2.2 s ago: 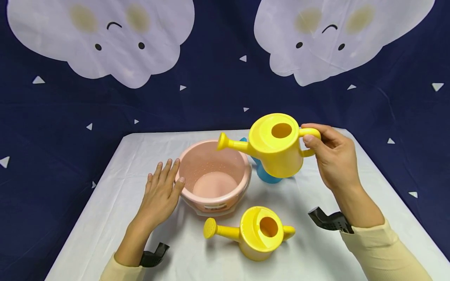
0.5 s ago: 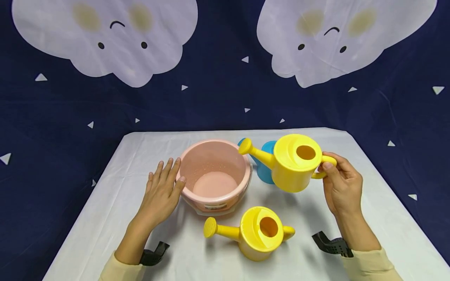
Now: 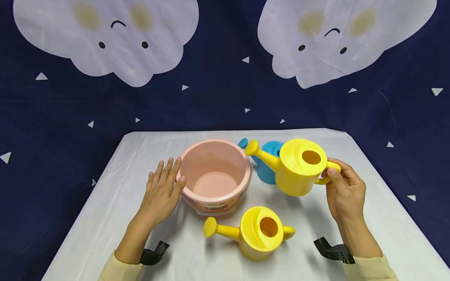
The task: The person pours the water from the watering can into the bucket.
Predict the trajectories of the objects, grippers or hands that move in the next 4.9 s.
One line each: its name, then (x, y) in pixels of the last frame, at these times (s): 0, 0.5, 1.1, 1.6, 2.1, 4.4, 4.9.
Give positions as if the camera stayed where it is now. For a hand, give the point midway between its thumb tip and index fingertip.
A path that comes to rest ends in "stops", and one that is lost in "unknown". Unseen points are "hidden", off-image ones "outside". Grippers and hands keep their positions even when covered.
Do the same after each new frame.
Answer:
yellow watering can: (300, 167) (304, 173) (305, 181) (302, 186) (299, 189) (293, 195) (292, 196)
right hand: (329, 165) (333, 172) (334, 180) (331, 185) (327, 188) (317, 197) (315, 199)

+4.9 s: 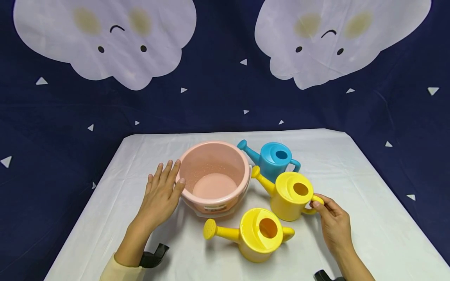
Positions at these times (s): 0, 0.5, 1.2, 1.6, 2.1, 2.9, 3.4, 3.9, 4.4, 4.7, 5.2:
right hand: (314, 199) (314, 201) (320, 190) (317, 178) (310, 168) (300, 160) (294, 161) stops

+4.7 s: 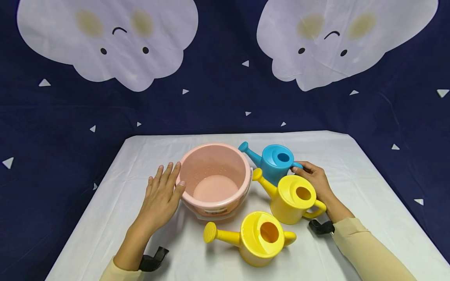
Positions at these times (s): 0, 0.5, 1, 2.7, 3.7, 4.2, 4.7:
blue watering can: (276, 165) (277, 165) (280, 164) (291, 160) (300, 149) (300, 145) (296, 146)
right hand: (294, 167) (296, 165) (299, 163) (311, 156) (323, 142) (324, 138) (322, 138)

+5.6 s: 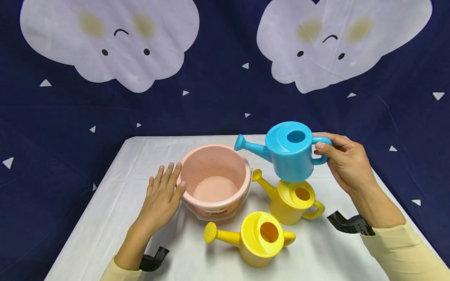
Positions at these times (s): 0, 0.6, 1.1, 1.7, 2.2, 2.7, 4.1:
blue watering can: (290, 151) (288, 154) (286, 154) (283, 154) (282, 153) (280, 152) (278, 151)
right hand: (315, 142) (312, 142) (308, 142) (302, 140) (300, 138) (297, 137) (287, 133)

